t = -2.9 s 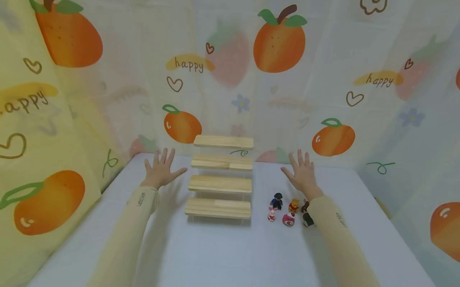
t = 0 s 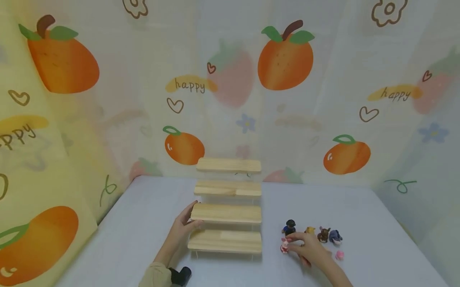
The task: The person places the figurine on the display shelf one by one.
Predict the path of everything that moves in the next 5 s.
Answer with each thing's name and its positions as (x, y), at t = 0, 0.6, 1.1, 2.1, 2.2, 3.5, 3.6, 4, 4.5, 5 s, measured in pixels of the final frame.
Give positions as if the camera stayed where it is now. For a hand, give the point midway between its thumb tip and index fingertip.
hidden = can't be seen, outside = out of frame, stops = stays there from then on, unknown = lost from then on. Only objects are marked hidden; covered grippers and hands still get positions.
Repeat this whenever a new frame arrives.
pink and red Piglet figurine: (285, 246) (283, 246) (282, 247) (282, 226) (281, 224) (268, 187) (262, 185) (244, 179) (227, 176) (212, 180)
right hand: (280, 241) (278, 242) (278, 240) (280, 222) (280, 219) (265, 183) (261, 181) (243, 176) (224, 171) (209, 175)

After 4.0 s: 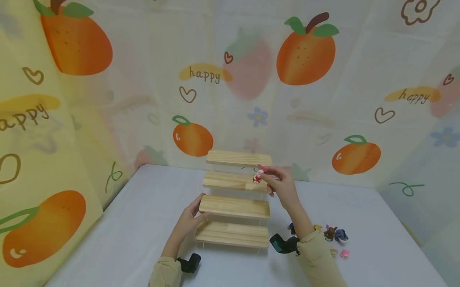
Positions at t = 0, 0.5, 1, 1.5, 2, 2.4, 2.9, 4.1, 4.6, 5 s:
pink and red Piglet figurine: (258, 175) (241, 171) (225, 174) (215, 176) (212, 175) (212, 175) (211, 175) (215, 151) stops
right hand: (256, 172) (237, 166) (221, 169) (210, 169) (208, 170) (208, 170) (207, 170) (210, 145) (210, 147) (218, 149)

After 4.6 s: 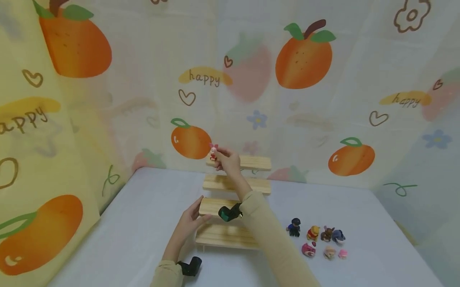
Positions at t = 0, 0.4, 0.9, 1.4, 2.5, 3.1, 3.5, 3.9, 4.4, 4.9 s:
right hand: (210, 150) (217, 152) (225, 161) (236, 165) (293, 211) (308, 231) (307, 236) (305, 239) (303, 242) (303, 243)

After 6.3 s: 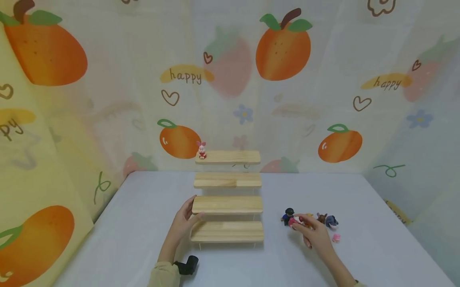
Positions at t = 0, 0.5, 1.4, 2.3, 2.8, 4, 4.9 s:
magenta bear cake figurine: (295, 222) (290, 212) (282, 189) (262, 172) (252, 164) (225, 154) (216, 152)
right hand: (289, 218) (284, 208) (276, 184) (257, 168) (246, 161) (219, 148) (211, 146)

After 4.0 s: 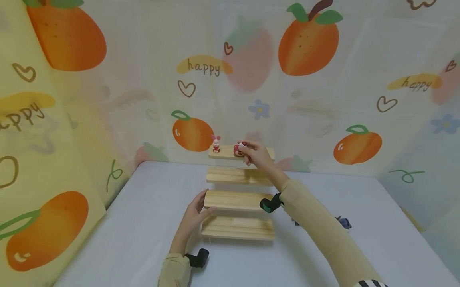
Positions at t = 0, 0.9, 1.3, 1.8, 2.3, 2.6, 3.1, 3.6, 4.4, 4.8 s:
magenta bear cake figurine: (240, 150) (231, 147) stops
right hand: (234, 144) (226, 141) (225, 142) (226, 141) (231, 140) (232, 141) (232, 144) (232, 146) (244, 154) (249, 160)

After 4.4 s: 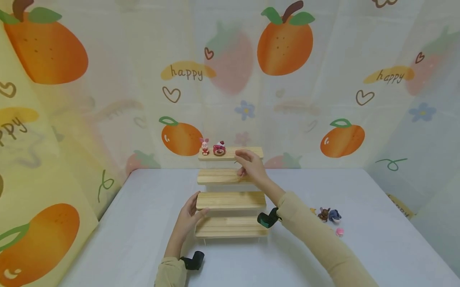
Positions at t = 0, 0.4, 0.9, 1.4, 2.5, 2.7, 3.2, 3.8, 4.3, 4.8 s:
right hand: (231, 154) (236, 160) (260, 166) (287, 172) (319, 209) (323, 214) (322, 223) (319, 224) stops

